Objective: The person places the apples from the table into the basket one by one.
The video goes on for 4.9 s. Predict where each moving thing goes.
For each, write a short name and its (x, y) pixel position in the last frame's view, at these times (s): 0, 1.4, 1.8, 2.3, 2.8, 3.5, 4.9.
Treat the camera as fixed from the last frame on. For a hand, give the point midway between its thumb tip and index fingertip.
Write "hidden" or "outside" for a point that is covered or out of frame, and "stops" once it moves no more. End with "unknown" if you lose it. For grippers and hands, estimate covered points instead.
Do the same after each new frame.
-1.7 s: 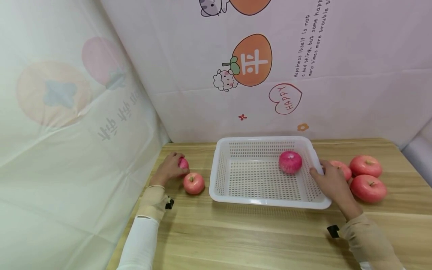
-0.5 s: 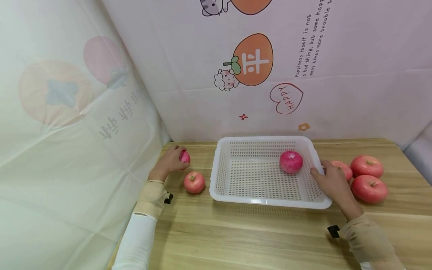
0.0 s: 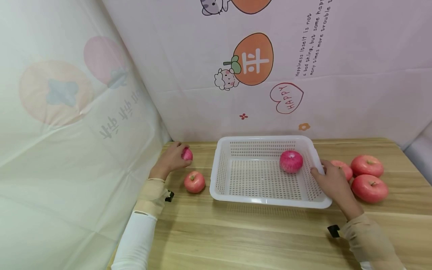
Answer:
magenta-pink apple: (186, 155) (197, 151) (199, 151) (202, 149) (206, 146) (215, 145) (231, 143)
left hand: (193, 154) (205, 151) (208, 150) (211, 147) (215, 145) (224, 143) (241, 143)

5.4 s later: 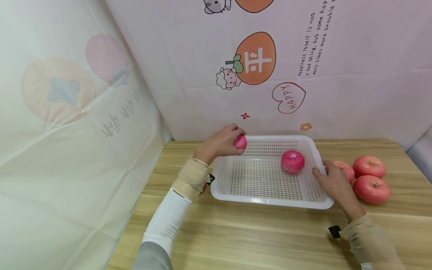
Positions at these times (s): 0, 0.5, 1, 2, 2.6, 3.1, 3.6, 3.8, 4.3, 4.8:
magenta-pink apple: (239, 143) (243, 144) (247, 146) (258, 151) (266, 154) (275, 158) (282, 162) (284, 162) (291, 164) (295, 168)
left hand: (249, 144) (253, 145) (257, 146) (268, 152) (275, 156) (284, 160) (292, 163) (294, 164) (301, 166) (304, 170)

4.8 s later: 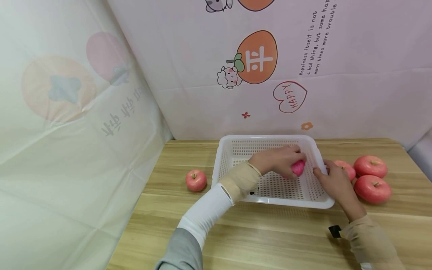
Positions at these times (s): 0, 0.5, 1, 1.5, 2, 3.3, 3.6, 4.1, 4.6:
magenta-pink apple: (296, 168) (299, 174) (300, 178) (300, 180) (298, 182) (295, 185) stops
left hand: (305, 170) (308, 177) (313, 179) (312, 181) (308, 185) (308, 189) (309, 189) (309, 183) (297, 178)

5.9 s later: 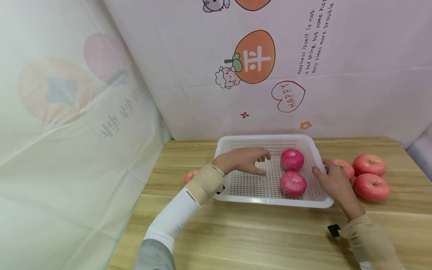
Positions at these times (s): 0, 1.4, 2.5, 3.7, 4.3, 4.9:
left hand: (272, 168) (239, 164) (216, 169) (205, 180) stops

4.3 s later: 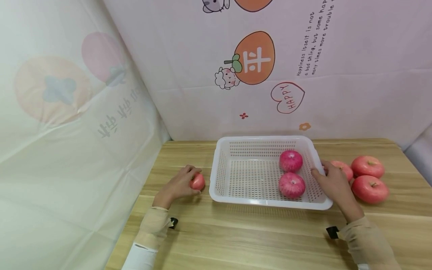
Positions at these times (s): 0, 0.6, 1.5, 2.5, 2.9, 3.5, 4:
small red apple: (196, 181) (196, 181) (196, 181) (195, 175) (195, 173) (195, 168) (197, 163)
left hand: (205, 181) (204, 180) (204, 180) (202, 175) (202, 172) (202, 167) (205, 162)

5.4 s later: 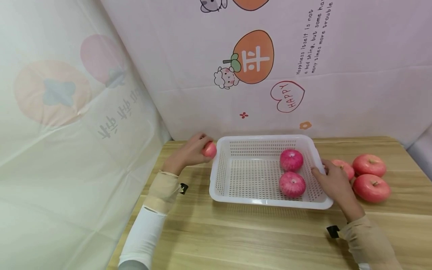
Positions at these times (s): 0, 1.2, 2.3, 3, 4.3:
small red apple: (208, 150) (219, 146) (232, 143) (239, 143) (254, 146)
left hand: (216, 150) (228, 146) (240, 144) (247, 144) (262, 146)

